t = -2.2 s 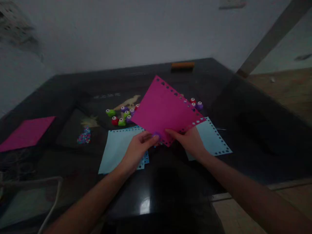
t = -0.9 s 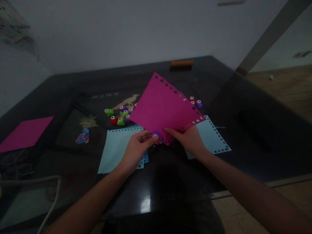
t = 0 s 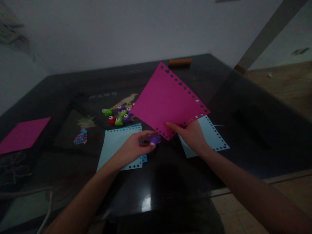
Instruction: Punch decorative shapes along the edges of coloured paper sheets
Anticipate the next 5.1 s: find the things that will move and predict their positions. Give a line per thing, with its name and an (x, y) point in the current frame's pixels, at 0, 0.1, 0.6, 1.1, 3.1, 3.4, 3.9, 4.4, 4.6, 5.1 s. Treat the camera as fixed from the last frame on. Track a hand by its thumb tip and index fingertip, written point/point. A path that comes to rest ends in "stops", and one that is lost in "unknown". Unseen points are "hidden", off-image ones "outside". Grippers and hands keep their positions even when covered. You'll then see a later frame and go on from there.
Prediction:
magenta paper sheet with punched edges: (168, 102) (168, 102) (168, 101) (169, 98) (253, 94) (254, 95) (267, 92) (206, 119) (200, 121) (205, 133)
purple craft punch: (153, 141) (152, 141) (149, 140) (147, 137) hidden (178, 104) (176, 102) (178, 102) stops
left hand: (156, 146)/(159, 134) (153, 148)/(159, 134) (145, 148)/(157, 132) (149, 143)/(154, 131) unknown
right hand: (167, 122)/(169, 113) (167, 122)/(170, 112) (168, 121)/(170, 114) (172, 116)/(169, 115) (251, 106)/(249, 106) (252, 106)/(249, 104) (259, 105)/(257, 104) (217, 120)/(214, 117) (214, 120)/(211, 119) (215, 122)/(216, 118)

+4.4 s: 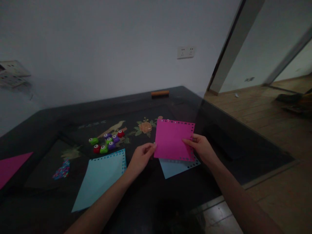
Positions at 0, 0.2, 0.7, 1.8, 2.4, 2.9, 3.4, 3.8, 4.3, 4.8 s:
magenta paper sheet with punched edges: (174, 140) (171, 142) (178, 151) (176, 153) stops
left hand: (157, 144)/(158, 150) (157, 151)/(157, 153) (153, 153)/(155, 153) (163, 164)/(160, 150) (163, 164)/(160, 150) (162, 165)/(160, 150) (160, 159)/(158, 148) (115, 154)/(120, 150) (96, 159)/(101, 155) (103, 168)/(105, 157)
right hand: (183, 140)/(183, 137) (181, 140)/(181, 139) (185, 141)/(187, 137) (184, 144)/(184, 139) (186, 143)/(186, 141) (187, 143)/(186, 141) (186, 142)/(186, 140) (186, 141)/(187, 139) (165, 140)/(165, 139) (118, 160)/(118, 152)

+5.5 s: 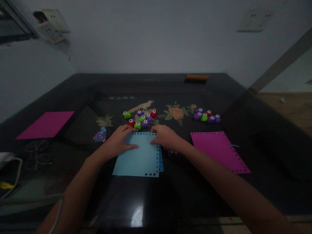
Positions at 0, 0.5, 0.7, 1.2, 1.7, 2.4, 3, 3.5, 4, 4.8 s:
light blue paper sheet with punched edges: (138, 153) (141, 146) (146, 137) (150, 134) (149, 135) (150, 134) (149, 134) (116, 106) (94, 104) (114, 107)
left hand: (139, 146)/(138, 132) (133, 130)/(130, 118) (132, 131)/(134, 126) (142, 148)/(137, 157) (143, 152)/(142, 156) (144, 155)/(141, 160) (144, 154)/(140, 157) (129, 126)/(126, 131) (120, 119)/(117, 118) (131, 126)/(131, 131)
right hand: (152, 143)/(151, 135) (153, 131)/(156, 132) (159, 123)/(161, 123) (163, 120)/(165, 119) (162, 120)/(164, 119) (162, 119)/(163, 116) (162, 118)/(163, 115) (169, 106)/(169, 112) (156, 113)/(158, 114) (155, 116)/(158, 114)

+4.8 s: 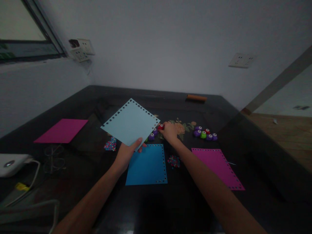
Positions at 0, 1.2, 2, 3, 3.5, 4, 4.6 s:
light blue paper sheet with punched edges: (131, 122) (156, 135) (158, 137) (161, 142) (163, 145) stops
red craft punch: (161, 127) (185, 150) (182, 154) stops
left hand: (142, 139)/(142, 143) (166, 152)/(166, 163) (168, 156)/(163, 169) (168, 159)/(163, 172) (169, 160)/(166, 171) stops
right hand: (159, 130)/(162, 129) (186, 151)/(182, 146) (182, 156)/(179, 151) (181, 159)/(180, 154) stops

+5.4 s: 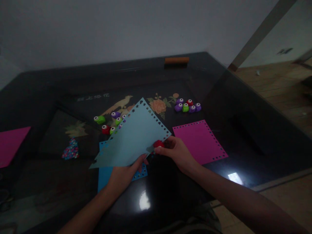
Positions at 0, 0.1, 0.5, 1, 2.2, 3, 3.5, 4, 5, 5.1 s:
light blue paper sheet with punched edges: (134, 136) (134, 137) (134, 137) (134, 137) (134, 137) (134, 137) (133, 135) (131, 134) (120, 126) (120, 126)
red craft punch: (158, 145) (159, 145) (159, 145) (158, 145) (159, 145) (159, 145) (159, 145) (157, 145) (162, 139) (161, 140)
left hand: (144, 154)/(143, 166) (145, 154)/(143, 167) (145, 154)/(143, 167) (145, 154)/(143, 167) (145, 154)/(142, 167) (145, 154)/(144, 166) (144, 154)/(143, 167) (143, 152)/(141, 168) (137, 147)/(136, 161) (137, 147)/(136, 161)
right hand: (153, 150)/(156, 143) (153, 150)/(156, 143) (154, 150)/(156, 143) (154, 150)/(157, 143) (154, 150)/(157, 144) (154, 149)/(156, 143) (154, 149)/(156, 143) (153, 152)/(154, 142) (167, 129)/(156, 137) (164, 132)/(156, 137)

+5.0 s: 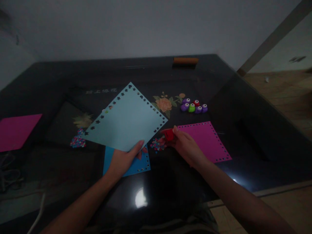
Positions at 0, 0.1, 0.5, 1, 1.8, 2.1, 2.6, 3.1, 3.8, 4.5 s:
light blue paper sheet with punched edges: (128, 120) (128, 120) (130, 119) (130, 120) (133, 123) (136, 123) (145, 129) (145, 131) (156, 131) (169, 135)
red craft punch: (169, 135) (168, 136) (162, 142) (167, 136) (178, 129) (201, 110) (189, 112) stops
left hand: (143, 141)/(141, 154) (143, 141)/(141, 154) (143, 141)/(143, 154) (143, 142)/(143, 155) (143, 143)/(140, 153) (144, 144)/(142, 146) (148, 148)/(142, 135) (148, 149)/(144, 137) (153, 150)/(151, 158) (153, 143)/(152, 144)
right hand: (174, 125)/(162, 133) (171, 129)/(162, 134) (159, 143)/(156, 143) (164, 139)/(162, 132) (171, 134)/(172, 124) (196, 113)/(196, 104) (187, 116)/(184, 112) (188, 115)/(185, 108) (173, 128)/(176, 129) (187, 130)/(187, 125)

